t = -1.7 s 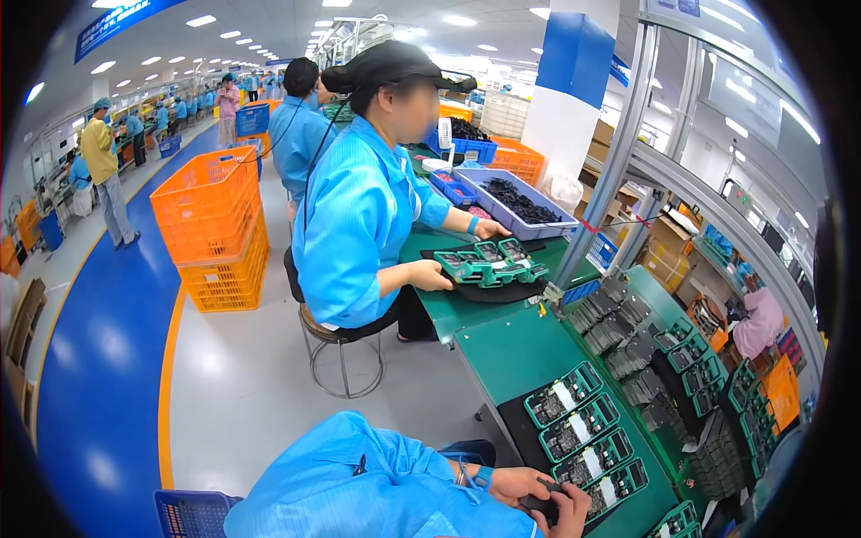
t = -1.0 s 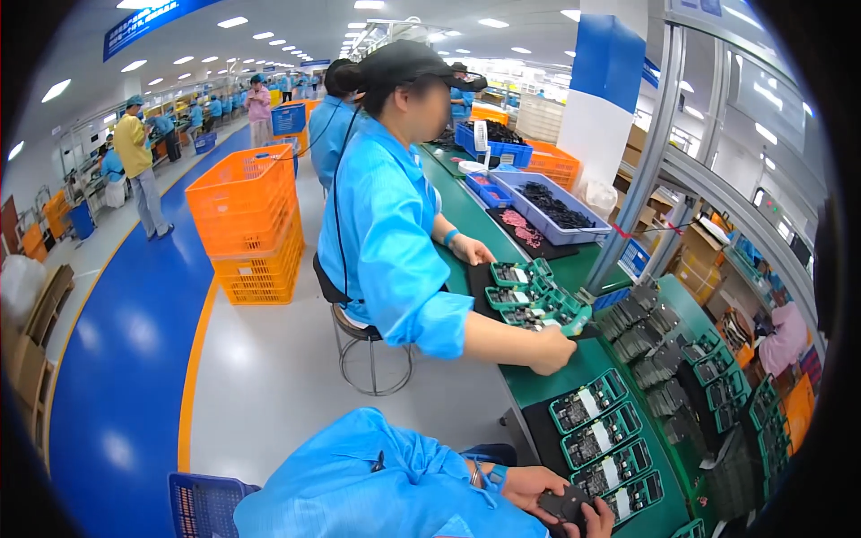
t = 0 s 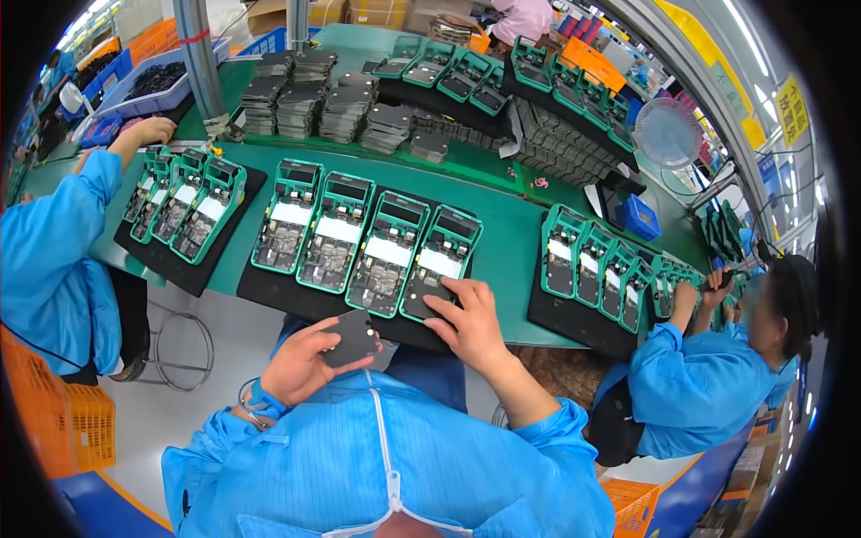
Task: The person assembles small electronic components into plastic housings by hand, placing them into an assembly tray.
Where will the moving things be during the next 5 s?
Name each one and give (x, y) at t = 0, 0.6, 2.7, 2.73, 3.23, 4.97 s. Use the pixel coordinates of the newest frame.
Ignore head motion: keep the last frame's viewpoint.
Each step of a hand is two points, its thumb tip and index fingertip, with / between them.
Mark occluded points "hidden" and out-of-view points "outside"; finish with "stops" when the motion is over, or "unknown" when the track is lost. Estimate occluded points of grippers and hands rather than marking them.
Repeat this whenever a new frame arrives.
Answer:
dark gray cover plate: (350, 338) (343, 340) (314, 339) (313, 339) (316, 339) hidden
left hand: (338, 340)/(362, 321) (333, 342)/(356, 325) (309, 328)/(336, 327) (309, 328)/(336, 327) (316, 332)/(340, 319) (311, 345)/(316, 342)
right hand: (430, 325)/(429, 302) (430, 328)/(426, 301) (386, 320)/(375, 296) (386, 320)/(375, 296) (344, 366)/(322, 320) (334, 296)/(337, 254)

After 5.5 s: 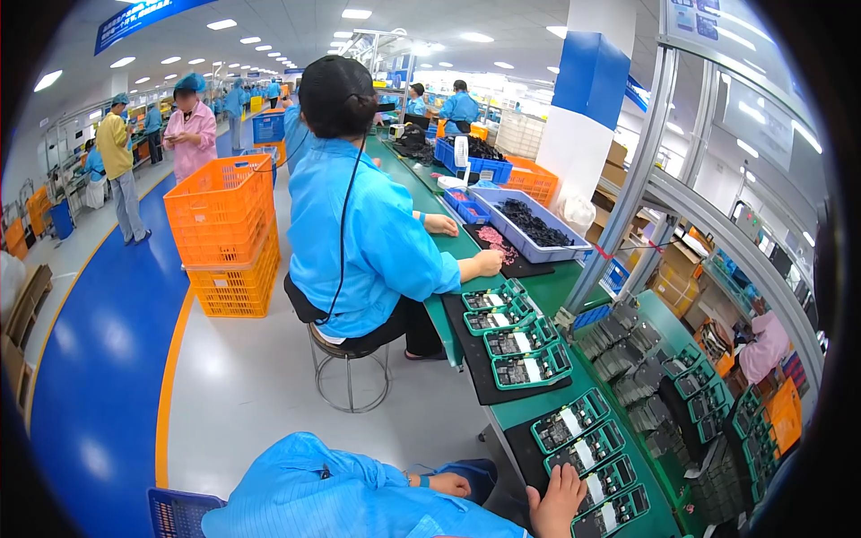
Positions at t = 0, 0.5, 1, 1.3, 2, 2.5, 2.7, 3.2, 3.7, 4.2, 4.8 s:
dark gray cover plate: hidden hidden hidden hidden hidden hidden hidden hidden (574, 463) (559, 429) (554, 426)
small stack of dark cover plates: hidden hidden (657, 432) (669, 447) (599, 474) (518, 480) (515, 474) (512, 477) (506, 471) (502, 467) (503, 426)
left hand: (467, 497)/(468, 498) (448, 490)/(452, 492) (446, 486)/(449, 490) (465, 493)/(464, 496) (526, 464)/(534, 486) (518, 468)/(536, 471) (515, 464)/(532, 464) (505, 472)/(522, 472) (493, 469)/(506, 472) (489, 467)/(500, 474) (489, 426)/(500, 429)
right hand: (532, 488)/(558, 469) (566, 476)/(581, 462) (652, 451)/(666, 437) (654, 466)/(667, 443) (589, 497)/(603, 465) (524, 498)/(532, 472) (522, 495)/(531, 469) (512, 507)/(523, 481) (560, 486)/(575, 469) (546, 449)/(558, 433) (537, 449)/(550, 431)

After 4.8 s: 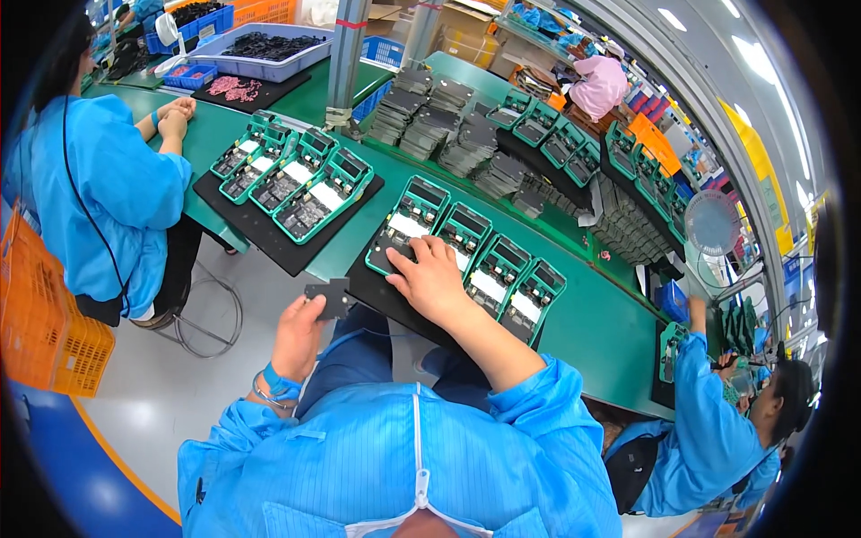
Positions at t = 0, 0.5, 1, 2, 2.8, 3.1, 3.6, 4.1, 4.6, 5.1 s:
small stack of dark cover plates: (327, 299) (333, 273) (341, 250) (425, 314) (449, 356) (383, 359) (324, 357) (318, 337) (333, 338) (357, 348)
black tray with four green housings: (288, 186) (288, 186) (288, 186) (288, 186) (288, 186) (288, 186) (288, 186) (292, 190) (395, 243) (429, 264)
left hand: (320, 298)/(335, 289) (321, 269)/(336, 263) (328, 244)/(345, 239) (421, 307)/(433, 303) (444, 351)/(458, 347) (377, 353)/(394, 348) (315, 353)/(332, 348) (309, 335)/(325, 331) (325, 332)/(342, 329) (352, 342)/(366, 340)
right hand: (392, 281)/(391, 254) (365, 379)/(353, 360) (417, 325)/(388, 314) (495, 352)/(463, 352) (606, 383)/(604, 374) (441, 316)/(434, 298) (347, 230)/(341, 240) (367, 226)/(377, 232) (484, 282)/(485, 290) (516, 299)/(523, 313)

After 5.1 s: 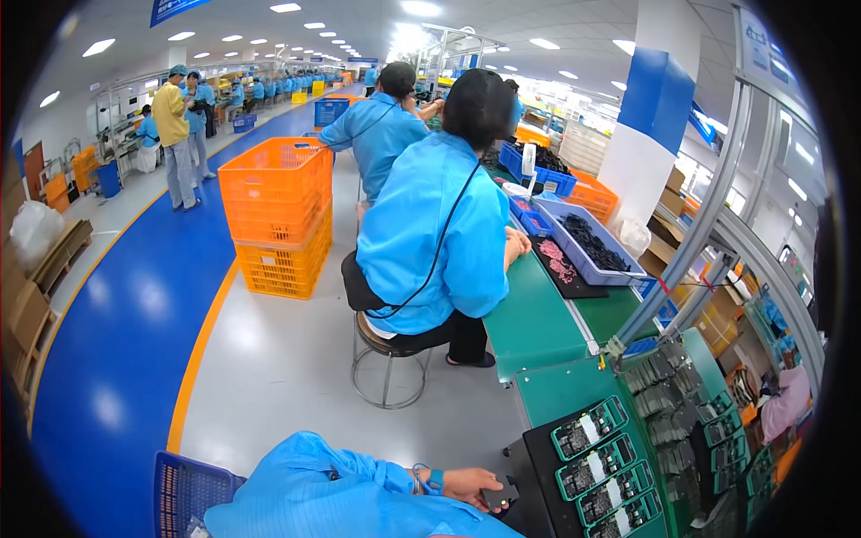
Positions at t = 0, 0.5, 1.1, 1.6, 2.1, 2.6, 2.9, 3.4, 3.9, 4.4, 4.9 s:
left hand: (504, 488)/(509, 495) (504, 494)/(506, 502) (504, 494)/(506, 504) (502, 495)/(506, 504) (503, 499)/(506, 508) (503, 501)/(506, 511) (502, 501)/(504, 511) (502, 501)/(505, 512) (501, 503)/(503, 514) (494, 509)/(501, 515) (493, 513)/(499, 515)

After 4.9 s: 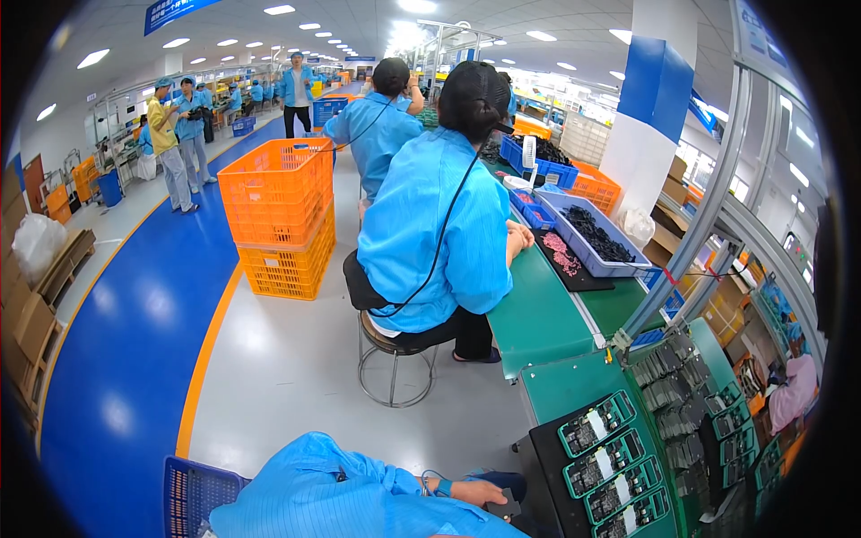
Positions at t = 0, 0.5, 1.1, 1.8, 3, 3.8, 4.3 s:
small stack of dark cover plates: (503, 504) (503, 506) (504, 507) (507, 506) (494, 502) (505, 497) (522, 502)
left hand: (499, 510)/(506, 511) (501, 510)/(508, 513) (503, 507)/(507, 511) (504, 509)/(509, 512) (495, 496)/(503, 505) (511, 488)/(514, 497) (528, 492)/(532, 503)
right hand: outside outside outside outside (632, 537)/(640, 536) (667, 494)/(686, 475) (678, 490)/(697, 476)

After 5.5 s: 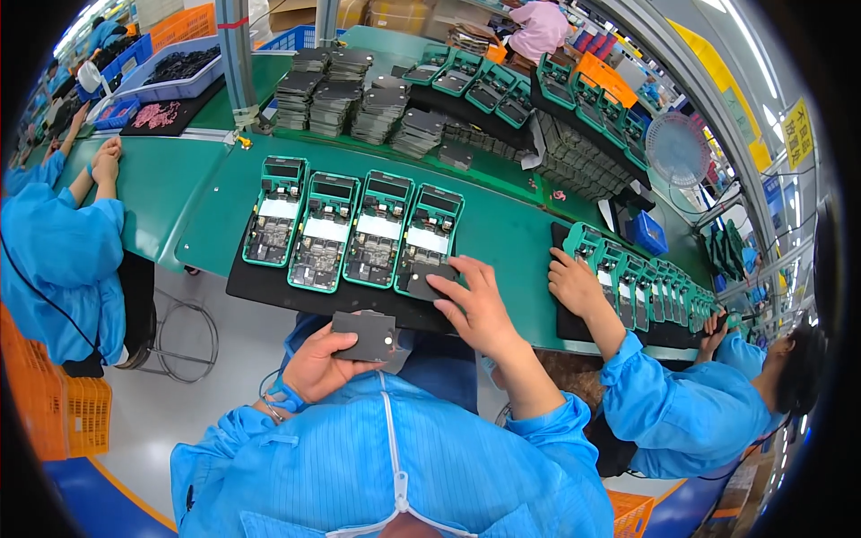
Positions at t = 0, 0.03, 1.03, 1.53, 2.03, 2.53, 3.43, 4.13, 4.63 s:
small stack of dark cover plates: (363, 336) (363, 336) (354, 331) (356, 330) (333, 334) (321, 330) (273, 329) (259, 312) (266, 319)
dark gray cover plate: hidden hidden hidden hidden hidden hidden hidden (277, 263) (281, 242)
left hand: (354, 337)/(373, 316) (354, 337)/(371, 316) (347, 330)/(356, 307) (351, 330)/(362, 307) (323, 336)/(344, 313) (314, 333)/(325, 309) (264, 332)/(282, 312) (246, 308)/(262, 292) (255, 317)/(268, 302)
right hand: (438, 314)/(429, 288) (438, 308)/(430, 283) (417, 314)/(414, 283) (382, 361)/(366, 328) (390, 287)/(379, 263) (380, 299)/(371, 271) (335, 297)/(319, 271) (299, 287)/(280, 262) (300, 264)/(283, 242)

